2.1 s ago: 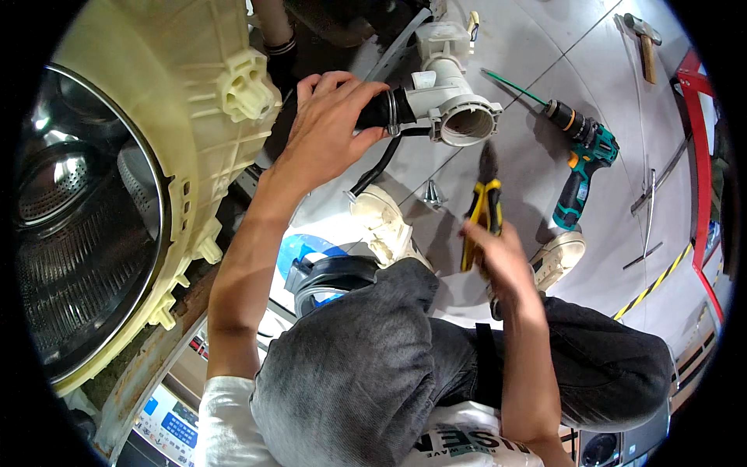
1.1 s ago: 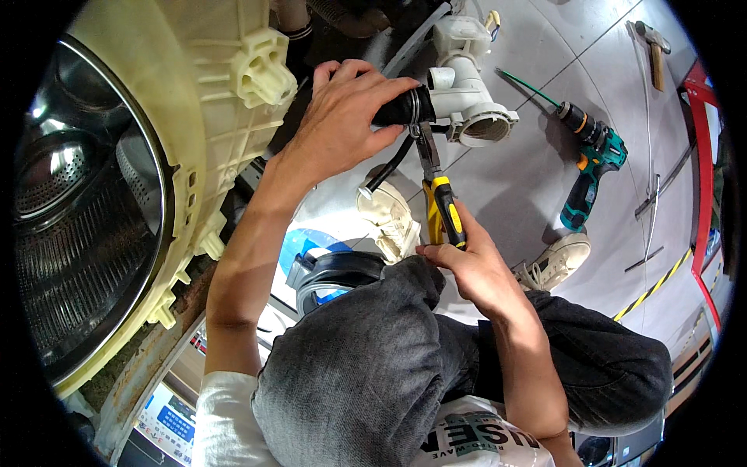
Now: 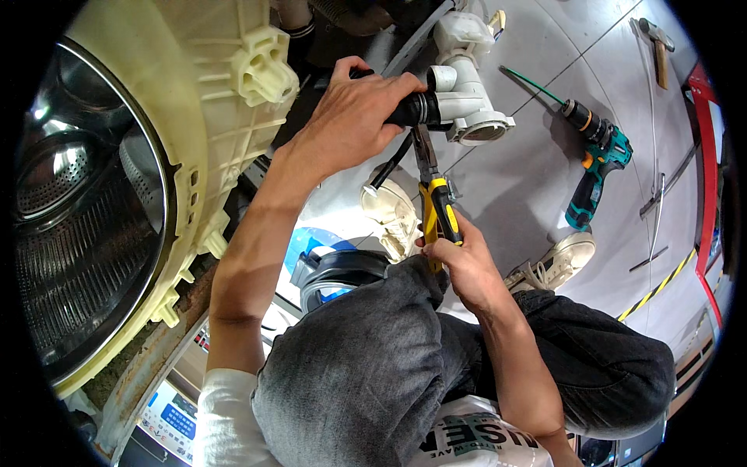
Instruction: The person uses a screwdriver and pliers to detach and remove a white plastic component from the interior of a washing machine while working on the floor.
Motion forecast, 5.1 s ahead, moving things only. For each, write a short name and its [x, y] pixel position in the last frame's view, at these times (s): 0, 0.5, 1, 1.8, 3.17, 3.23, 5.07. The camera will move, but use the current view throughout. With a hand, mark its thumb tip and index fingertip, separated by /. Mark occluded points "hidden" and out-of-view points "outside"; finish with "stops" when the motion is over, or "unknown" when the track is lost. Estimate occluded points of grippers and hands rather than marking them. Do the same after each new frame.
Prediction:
right hand: [427, 247]/[426, 218] [424, 250]/[418, 219] [433, 256]/[444, 204] [428, 249]/[440, 191] [434, 246]/[440, 203] stops

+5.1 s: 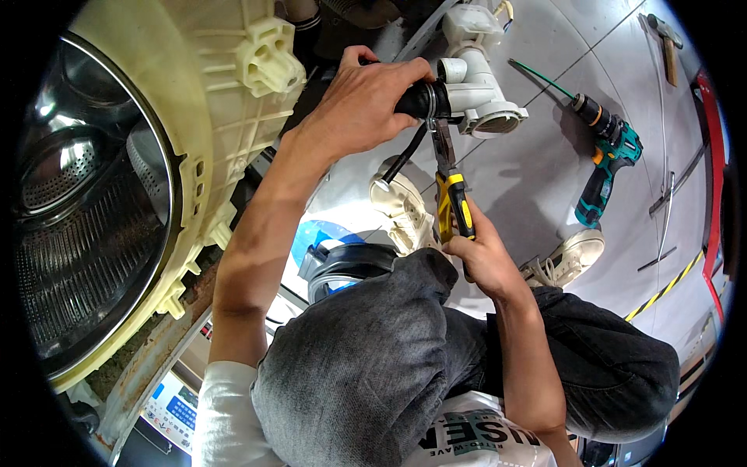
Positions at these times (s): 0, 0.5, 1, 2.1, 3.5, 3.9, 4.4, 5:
yellow and black pliers: [451, 181] [445, 180] [444, 181] [466, 171] [470, 148] [470, 146] [463, 153] [456, 155]
thick black rubber hose: [417, 100] [415, 100] [415, 104] [402, 98] [406, 103] [406, 101] [405, 108] [389, 116]
metal wire hose clamp: [432, 104] [432, 104] [431, 105] [419, 102] [422, 105] [420, 104] [411, 111] [402, 118]
left hand: [414, 119]/[427, 82] [415, 120]/[427, 82] [413, 119]/[426, 85] [397, 118]/[416, 80] [397, 122]/[420, 88] [399, 120]/[419, 86] [394, 113]/[415, 91] [477, 117]/[443, 64]
right hand: [448, 243]/[447, 196] [444, 244]/[444, 192] [447, 239]/[444, 194] [482, 232]/[472, 179] [512, 198]/[491, 178] [504, 194]/[504, 175] [511, 200]/[498, 172] [512, 193]/[495, 167]

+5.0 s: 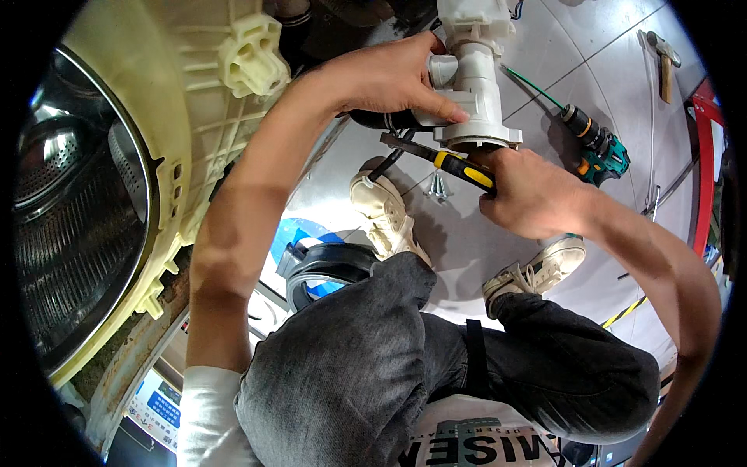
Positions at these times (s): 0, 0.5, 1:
yellow and black pliers: [441, 160] [422, 155] [421, 175]
left hand: [466, 124]/[435, 67] [468, 124]/[436, 70] [448, 126]/[446, 68]
right hand: [496, 202]/[481, 174] [470, 203]/[476, 192] [442, 233]/[457, 195]

